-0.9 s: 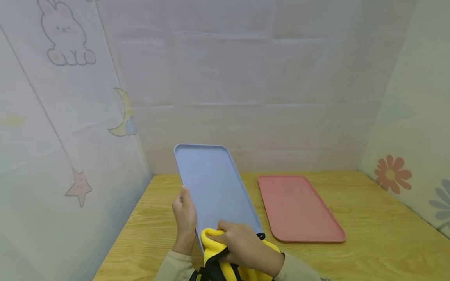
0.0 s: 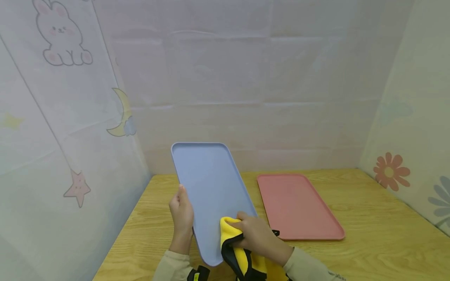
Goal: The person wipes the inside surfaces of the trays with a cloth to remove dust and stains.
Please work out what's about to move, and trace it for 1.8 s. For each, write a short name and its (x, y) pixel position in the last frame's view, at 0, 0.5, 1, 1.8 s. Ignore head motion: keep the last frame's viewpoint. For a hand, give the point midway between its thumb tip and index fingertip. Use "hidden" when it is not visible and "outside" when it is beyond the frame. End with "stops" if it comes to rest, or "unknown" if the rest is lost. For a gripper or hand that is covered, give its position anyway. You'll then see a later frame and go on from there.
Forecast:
yellow and black cloth: (245, 252) (255, 251) (268, 251) (279, 246)
left hand: (188, 194) (188, 195) (190, 194) (190, 184)
right hand: (233, 238) (245, 236) (261, 236) (271, 225)

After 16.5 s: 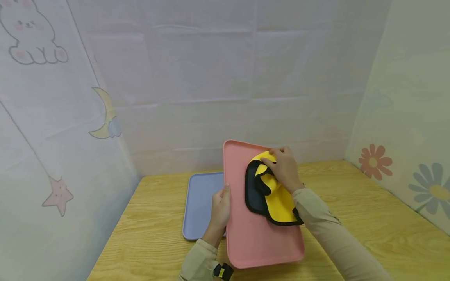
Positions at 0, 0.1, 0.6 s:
right hand: (270, 157) (274, 158) (279, 161)

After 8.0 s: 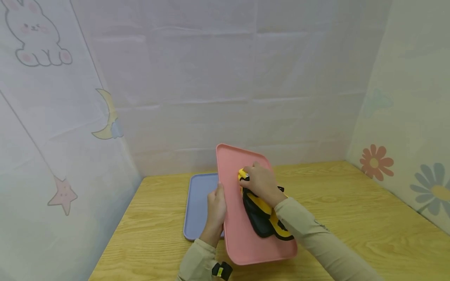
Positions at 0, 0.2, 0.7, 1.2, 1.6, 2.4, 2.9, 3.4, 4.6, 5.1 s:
yellow and black cloth: (264, 208) (268, 208) (278, 209) (280, 211) (276, 210) (257, 212) (249, 214) (249, 214) (264, 212) (275, 212)
right hand: (248, 179) (252, 180) (266, 182) (268, 183) (264, 183) (242, 185) (229, 185) (227, 185) (247, 186) (262, 186)

